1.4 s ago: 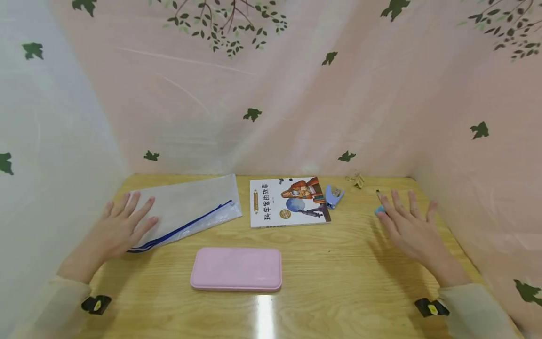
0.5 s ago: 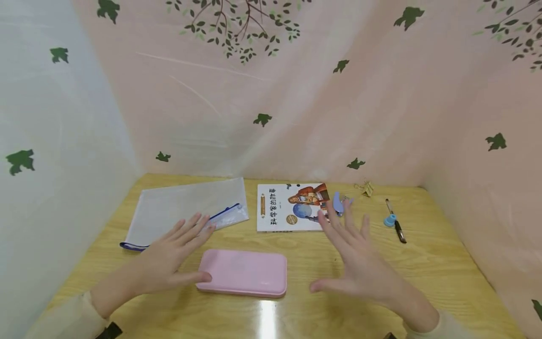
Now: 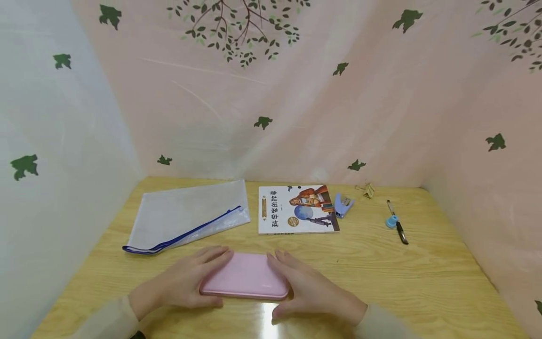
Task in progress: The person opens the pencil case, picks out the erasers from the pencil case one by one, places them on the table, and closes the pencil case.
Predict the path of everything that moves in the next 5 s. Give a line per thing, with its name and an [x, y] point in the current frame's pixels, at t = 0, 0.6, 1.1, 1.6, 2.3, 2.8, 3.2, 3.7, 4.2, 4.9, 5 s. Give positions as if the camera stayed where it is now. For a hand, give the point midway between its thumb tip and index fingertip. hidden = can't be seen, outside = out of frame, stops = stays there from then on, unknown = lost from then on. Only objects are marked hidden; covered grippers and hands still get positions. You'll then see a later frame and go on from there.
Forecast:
pink pencil case: [245, 276] [244, 276] [244, 274] [244, 274] [244, 272] [247, 261] stops
left hand: [229, 275] [222, 273] [223, 273] [223, 273] [218, 264] [210, 255] stops
right hand: [271, 281] [270, 277] [270, 277] [270, 274] [274, 257] [289, 229] [288, 230] [275, 253] [271, 268] stops

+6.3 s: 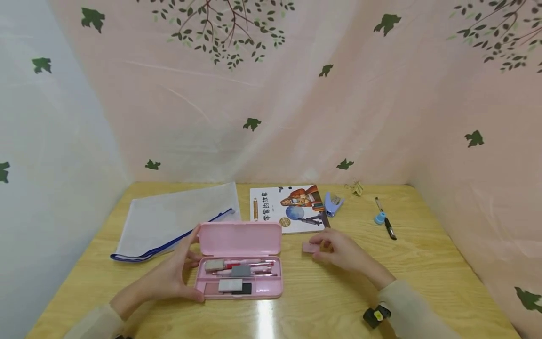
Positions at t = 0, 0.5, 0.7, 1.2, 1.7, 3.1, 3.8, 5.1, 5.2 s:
dark grey eraser: [240, 270] [240, 270] [240, 270] [240, 270] [240, 270] [240, 271] [240, 271] [342, 245] [342, 246]
right hand: [310, 250] [315, 247] [316, 246] [315, 245] [304, 234] [244, 272] [243, 271] [345, 245] [346, 245]

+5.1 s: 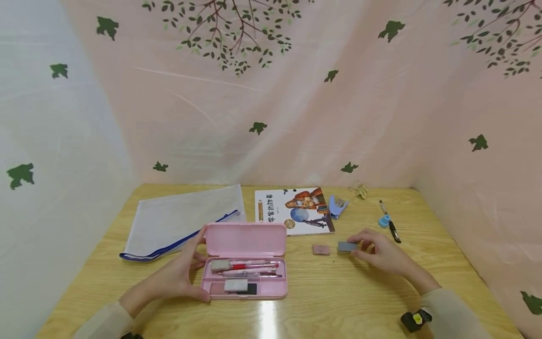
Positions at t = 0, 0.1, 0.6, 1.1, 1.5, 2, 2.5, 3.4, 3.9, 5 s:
beige eraser: [220, 266] [220, 266] [220, 266] [220, 266] [220, 266] [220, 266] [220, 266] [221, 264] [221, 265] [289, 249]
right hand: [350, 247] [351, 247] [350, 248] [350, 245] [345, 237] [300, 245] [248, 269] [223, 268] [224, 268] [293, 250]

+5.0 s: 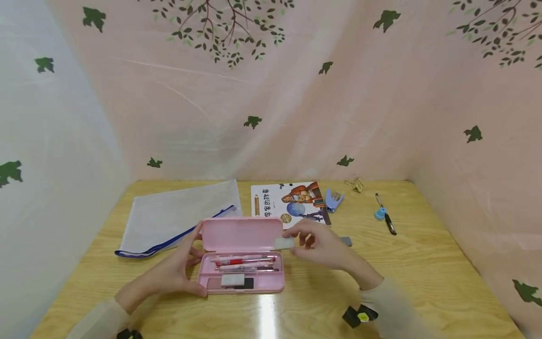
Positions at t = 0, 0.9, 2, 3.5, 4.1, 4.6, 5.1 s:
beige eraser: [284, 243] [364, 240] stops
right hand: [288, 245] [369, 241] [365, 233] [244, 274] [239, 283] [236, 285] [234, 283]

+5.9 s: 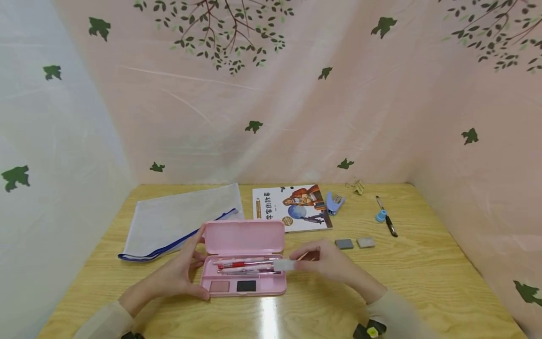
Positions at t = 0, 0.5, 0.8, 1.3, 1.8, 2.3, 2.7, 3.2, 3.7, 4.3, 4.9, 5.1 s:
white eraser: [284, 265] [323, 263] stops
right hand: [294, 262] [330, 259] [331, 257] [330, 255] [328, 253] [297, 260] [265, 273] [248, 284] [247, 287] [240, 290] stops

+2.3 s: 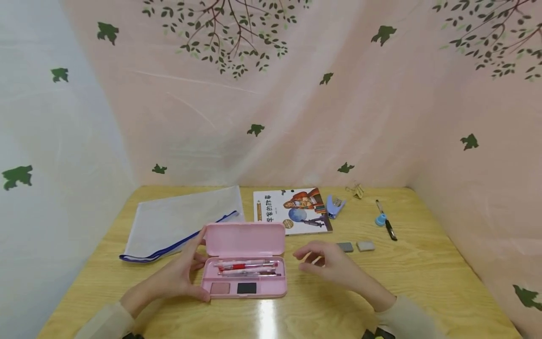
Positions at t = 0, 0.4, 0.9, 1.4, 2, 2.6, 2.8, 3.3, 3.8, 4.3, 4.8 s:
black eraser: [246, 287] [246, 287] [246, 287] [245, 290] [245, 289] [245, 291] [245, 290] [245, 290] [248, 287] [281, 276] [336, 259]
right hand: [297, 261] [265, 274] [248, 285] [247, 287] [241, 290] [241, 294] [243, 293] [244, 293] [250, 285] [284, 270] [338, 252]

